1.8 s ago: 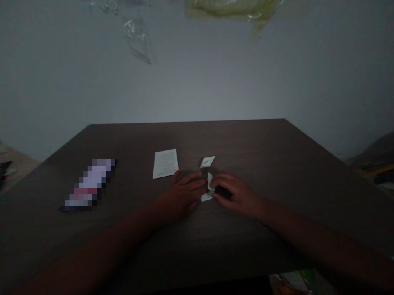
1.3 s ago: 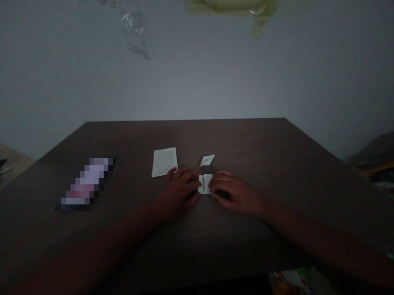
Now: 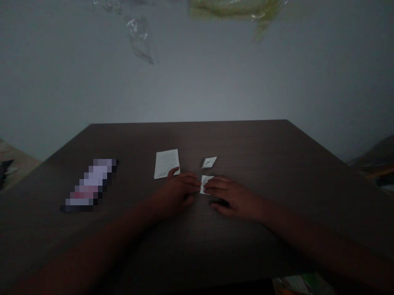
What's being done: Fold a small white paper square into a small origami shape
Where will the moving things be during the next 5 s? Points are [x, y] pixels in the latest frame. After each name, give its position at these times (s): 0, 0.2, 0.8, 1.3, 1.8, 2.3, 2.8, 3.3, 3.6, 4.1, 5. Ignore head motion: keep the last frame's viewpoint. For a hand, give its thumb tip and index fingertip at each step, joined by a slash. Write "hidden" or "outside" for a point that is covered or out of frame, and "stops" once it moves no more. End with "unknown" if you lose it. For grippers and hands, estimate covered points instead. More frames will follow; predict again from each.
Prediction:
small white origami paper: [206, 185] [205, 185] [206, 186] [206, 189] [206, 188] [206, 191] [206, 192] [207, 193] [210, 192] stops
left hand: [189, 196]/[202, 196] [188, 195]/[202, 193] [193, 196]/[199, 201] [193, 194]/[204, 193] [193, 195]/[201, 200] [195, 195]/[204, 194] [197, 196]/[200, 202] [199, 199]/[202, 203] [200, 201]/[203, 202] [199, 201]/[202, 203] [197, 203]/[204, 199]
right hand: [210, 207]/[199, 195] [210, 207]/[198, 195] [212, 196]/[203, 197] [214, 197]/[203, 199] [215, 198]/[206, 200] [211, 199]/[206, 200] [212, 199]/[207, 200] [213, 198]/[208, 199] [216, 193]/[211, 197] [215, 194]/[206, 191] [219, 191]/[215, 193]

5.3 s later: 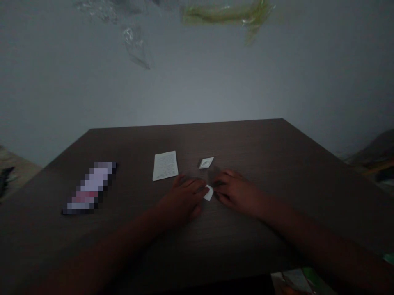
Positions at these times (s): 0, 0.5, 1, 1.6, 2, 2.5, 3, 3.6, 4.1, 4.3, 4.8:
left hand: [196, 204]/[208, 193] [200, 198]/[206, 198] [202, 199]/[208, 193] stops
right hand: [216, 194]/[215, 199] [214, 192]/[213, 192] [216, 185]/[217, 184] [214, 189]/[216, 186] [216, 186]/[218, 182] [211, 196]/[213, 190] [212, 196]/[213, 189] [211, 197]/[212, 190] [215, 185]/[217, 180] [216, 183]/[218, 180] [211, 200]/[212, 193]

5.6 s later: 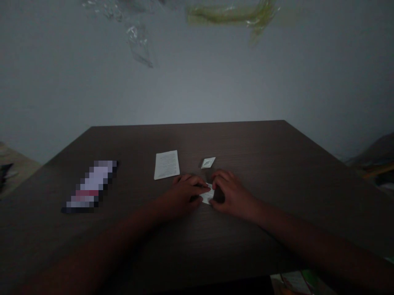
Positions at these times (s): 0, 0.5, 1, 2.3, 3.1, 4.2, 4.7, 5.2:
left hand: [198, 198]/[211, 193] [197, 199]/[210, 194] [198, 198]/[210, 193] [199, 201]/[210, 193] [199, 200]/[207, 196] [199, 198]/[204, 199] stops
right hand: [211, 200]/[211, 192] [213, 192]/[215, 186] [215, 187]/[217, 182] [212, 200]/[212, 191] [213, 190]/[214, 183] [213, 196]/[213, 187] [217, 181]/[219, 177] [213, 192]/[210, 188]

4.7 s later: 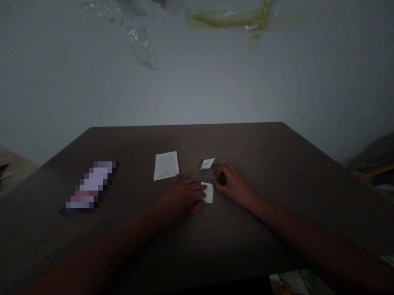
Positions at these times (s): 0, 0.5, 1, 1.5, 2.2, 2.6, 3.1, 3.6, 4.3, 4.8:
small white origami paper: [208, 193] [207, 193] [209, 192] [208, 193] [208, 191] [205, 190] [205, 190] [204, 190] [203, 185] [202, 184]
left hand: [200, 201]/[204, 200] [198, 199]/[203, 200] [202, 195]/[208, 191] [205, 197]/[202, 194] [200, 196]/[201, 197] [200, 199]/[203, 197] [200, 199]/[203, 198] [201, 199]/[203, 199] [196, 192]/[201, 192] [196, 192]/[200, 191]
right hand: [216, 182]/[218, 178] [212, 193]/[209, 189] [209, 197]/[203, 185] [208, 198]/[200, 187] [214, 197]/[207, 197] [213, 201]/[210, 206] [211, 198]/[210, 203] [208, 192]/[209, 195] [209, 191]/[202, 190] [209, 197]/[200, 187]

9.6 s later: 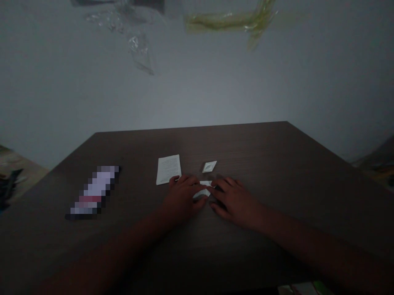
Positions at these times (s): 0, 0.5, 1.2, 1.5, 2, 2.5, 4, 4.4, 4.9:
left hand: [201, 198]/[206, 191] [201, 197]/[207, 190] [199, 200]/[205, 194] [197, 202]/[203, 201] [200, 203]/[204, 201] [201, 203]/[207, 200] [197, 198]/[204, 198] [197, 199]/[202, 193] [199, 201]/[205, 192]
right hand: [211, 205]/[204, 192] [216, 198]/[211, 195] [215, 204]/[206, 203] [217, 207]/[207, 206] [212, 215]/[205, 202] [208, 222]/[204, 198] [206, 218]/[200, 202] [211, 209]/[203, 202] [215, 209]/[202, 202]

